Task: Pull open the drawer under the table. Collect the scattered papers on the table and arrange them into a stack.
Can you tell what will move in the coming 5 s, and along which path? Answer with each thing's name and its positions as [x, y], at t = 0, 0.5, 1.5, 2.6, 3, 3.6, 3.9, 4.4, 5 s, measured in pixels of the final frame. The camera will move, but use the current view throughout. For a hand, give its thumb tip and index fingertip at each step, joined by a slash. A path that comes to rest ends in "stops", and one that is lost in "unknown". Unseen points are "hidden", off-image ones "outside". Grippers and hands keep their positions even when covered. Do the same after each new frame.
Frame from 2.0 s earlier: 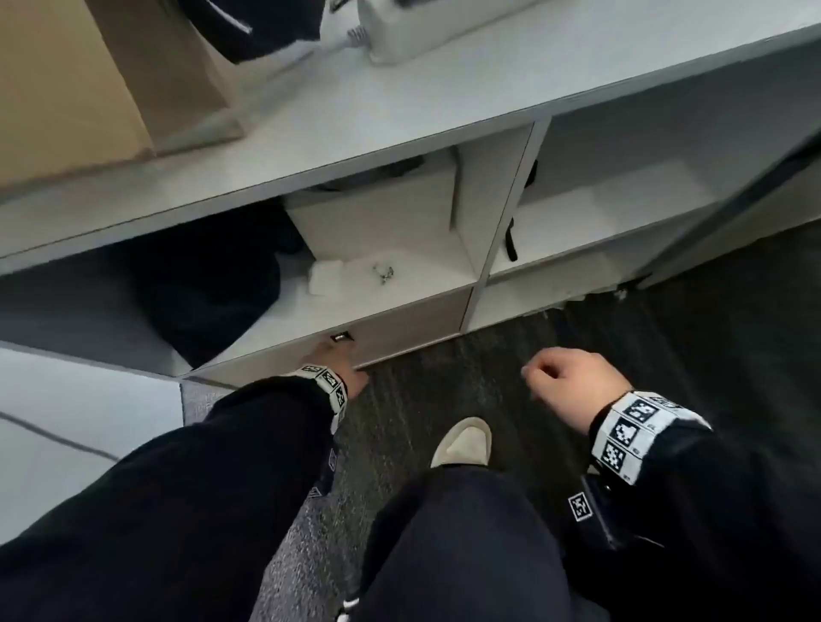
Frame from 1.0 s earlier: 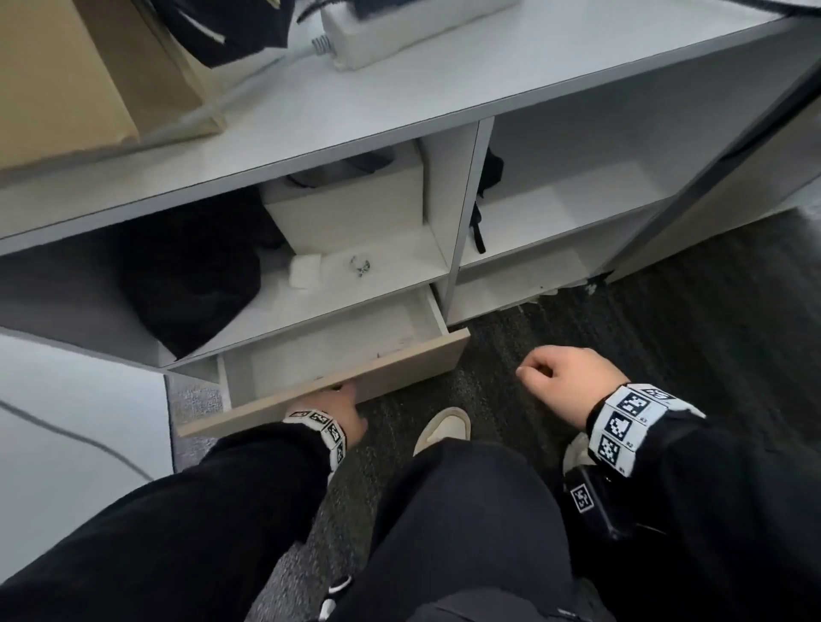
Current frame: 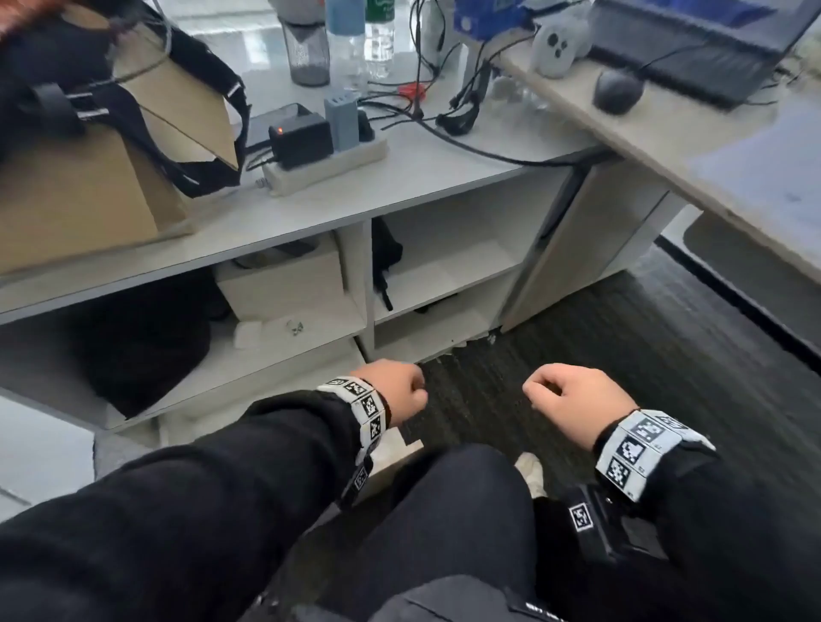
left hand: [426, 393]/[423, 392] outside outside unknown
right hand: [527, 385]/[526, 397] outside unknown

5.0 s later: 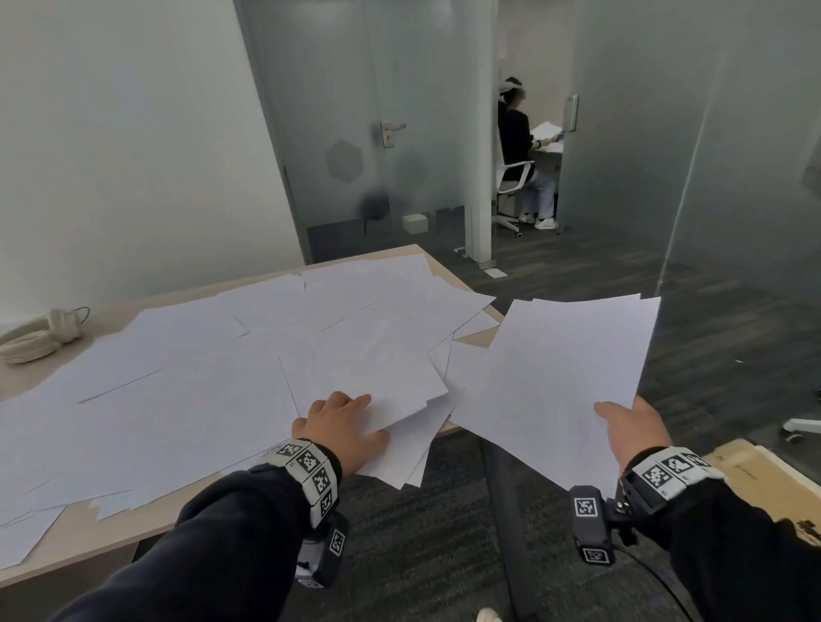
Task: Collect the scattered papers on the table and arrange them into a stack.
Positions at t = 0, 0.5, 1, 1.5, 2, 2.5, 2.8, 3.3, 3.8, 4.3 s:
stack of white paper: [561, 382] [531, 396] [537, 408] [509, 433] [588, 391] [525, 404] [486, 431] [491, 442] [496, 439] [466, 440]
white paper sheet: [375, 378] [407, 379] [442, 368] [496, 419] hidden hidden hidden hidden hidden hidden
white paper sheet: hidden hidden hidden hidden [395, 396] [409, 337] [433, 412] [423, 417] [419, 420] [453, 420]
left hand: [384, 426]/[369, 392] [372, 392]/[384, 403] [424, 412]/[428, 404] [488, 490]/[477, 461] [365, 463]/[386, 418] [397, 392]/[401, 417] [463, 475]/[463, 428] [433, 440]/[435, 430] [437, 480]/[451, 424] [459, 484]/[464, 478]
right hand: [598, 404]/[598, 395] [574, 416]/[568, 406] [570, 427]/[562, 410] [551, 428]/[539, 430] [620, 415]/[629, 419] [564, 417]/[558, 413] [523, 399]/[511, 420] [510, 419]/[498, 427] [512, 422]/[500, 425] [515, 398]/[500, 426]

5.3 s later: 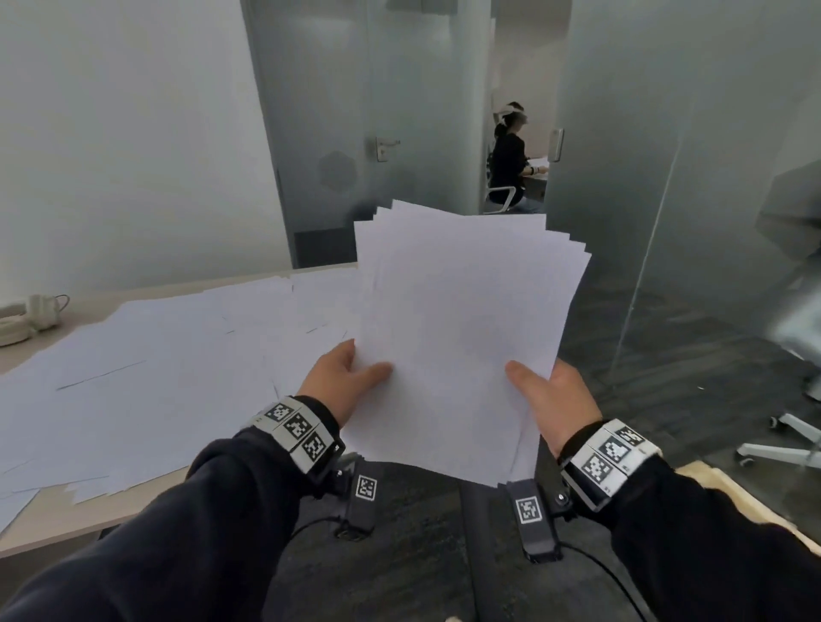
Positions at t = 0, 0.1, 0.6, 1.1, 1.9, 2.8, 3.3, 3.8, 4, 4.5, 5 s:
stack of white paper: [459, 340] [435, 309] [392, 317] [397, 324] [365, 293] [287, 272] [302, 290] [290, 305] [285, 311] [250, 321] [231, 328]
white paper sheet: hidden hidden hidden hidden hidden [145, 320] [145, 320] [154, 320] [163, 318] [178, 303] [227, 331]
left hand: [390, 361]/[381, 349] [362, 340]/[359, 338] [348, 379]/[340, 357] [337, 391]/[345, 380] [330, 328]/[331, 324] [245, 309]/[253, 306] [111, 350]/[116, 351] [120, 373]/[102, 347] [117, 370]/[115, 360] [191, 324]/[194, 332] [227, 332]/[233, 336]
right hand: [509, 361]/[504, 356] [484, 336]/[480, 333] [419, 362]/[420, 361] [424, 371]/[423, 373] [391, 295]/[387, 290] [325, 295]/[320, 296] [319, 308]/[318, 312] [304, 318]/[305, 320] [297, 323]/[298, 323] [261, 327]/[261, 324] [263, 340]/[259, 342]

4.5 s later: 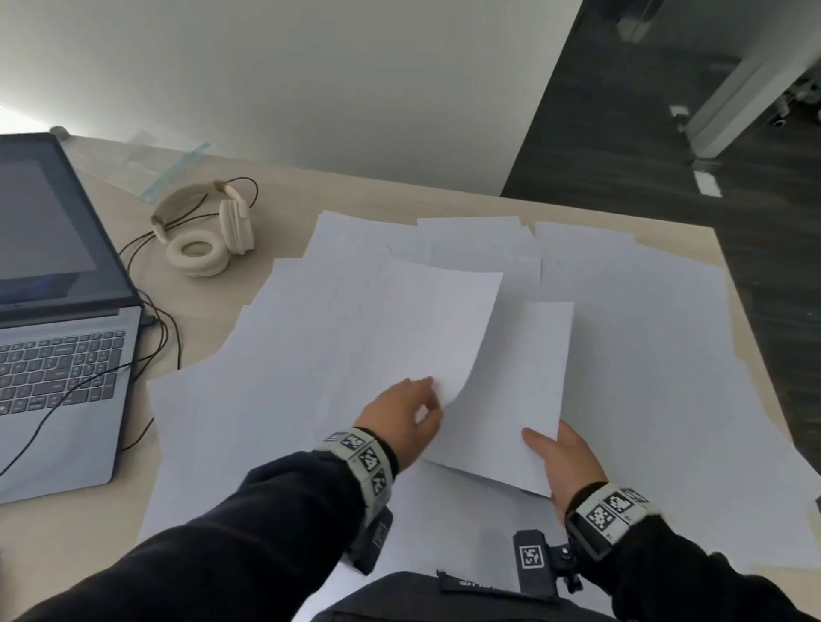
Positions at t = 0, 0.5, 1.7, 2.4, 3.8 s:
stack of white paper: [503, 398] [484, 420] [651, 409] [522, 493] [514, 399]
white paper sheet: [417, 340] [477, 419] hidden hidden hidden
white paper sheet: hidden hidden [414, 492] [459, 496] hidden
left hand: [440, 412]/[437, 413] [503, 495]/[492, 456] [377, 428]/[392, 429] [440, 408]/[443, 387] [444, 408]/[441, 374]
right hand: [523, 430]/[520, 417] [523, 460]/[513, 450] [682, 476]/[673, 469] [573, 504]/[562, 484] [540, 429]/[538, 413]

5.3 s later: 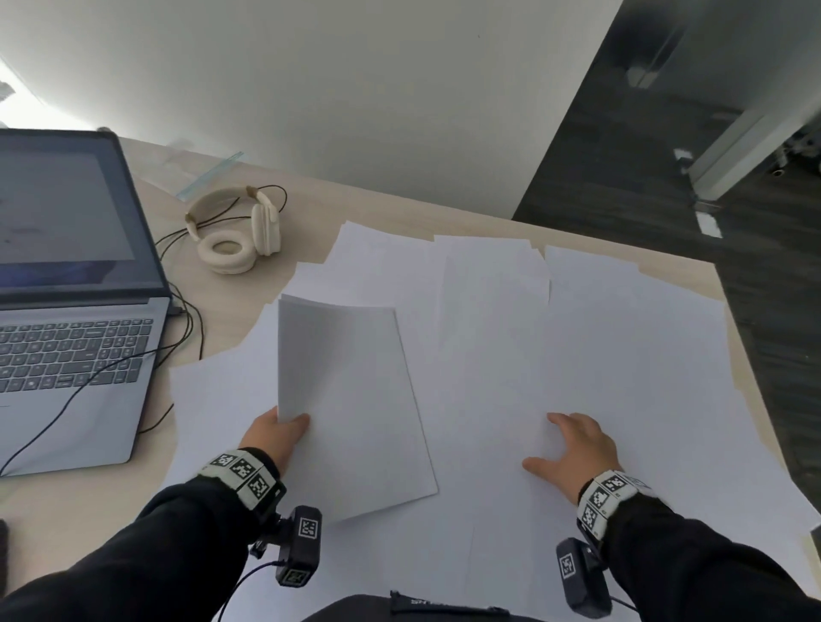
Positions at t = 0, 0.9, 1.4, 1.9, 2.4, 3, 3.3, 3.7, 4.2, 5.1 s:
stack of white paper: [350, 404] [364, 407] [365, 407] [363, 464] [406, 542] [461, 531] [474, 520] [471, 509] [477, 520] [488, 512]
white paper sheet: [500, 365] [500, 365] [534, 381] [540, 458] [520, 476] [565, 501] [568, 505] [568, 491] [543, 484] hidden
left hand: [305, 416]/[306, 418] [320, 415]/[321, 417] [320, 419]/[320, 420] [313, 492]/[310, 489] [362, 584]/[361, 584] [418, 557]/[422, 559] [430, 542]/[434, 544] [430, 535]/[433, 528] [454, 538]/[436, 525] [457, 525]/[449, 523]
right hand: [524, 458]/[549, 417] [521, 466]/[535, 425] [567, 470]/[550, 471] [633, 515]/[621, 527] [593, 518]/[590, 464] [595, 512]/[589, 468] [586, 484]/[587, 451] [584, 474]/[577, 476] [542, 467]/[532, 468] [539, 499]/[533, 493]

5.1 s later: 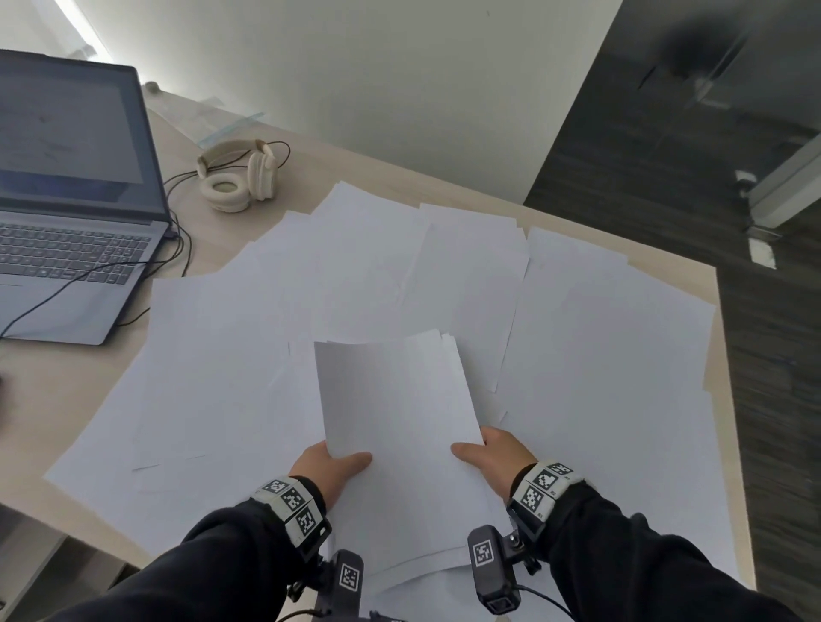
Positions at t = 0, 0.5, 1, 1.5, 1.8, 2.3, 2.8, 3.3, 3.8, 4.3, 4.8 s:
stack of white paper: [400, 449] [414, 454] [419, 465] [442, 441] [479, 382] [477, 415] [494, 432] [495, 430] [543, 436] [717, 562] outside
left hand: [367, 453]/[361, 450] [365, 454]/[359, 452] [385, 452]/[374, 443] [390, 442]/[393, 432] [410, 407]/[413, 391] [426, 471]/[428, 423] [431, 473]/[433, 455] [422, 473]/[427, 470] [475, 467]/[481, 471] [612, 582]/[592, 512] outside/[604, 552]
right hand: [452, 446]/[452, 443] [468, 457]/[484, 466] [475, 484]/[469, 468] [490, 471]/[509, 446] [520, 438]/[519, 419] [517, 470]/[513, 456] [528, 496]/[528, 512] [541, 503]/[558, 542] [581, 520]/[572, 507] outside outside

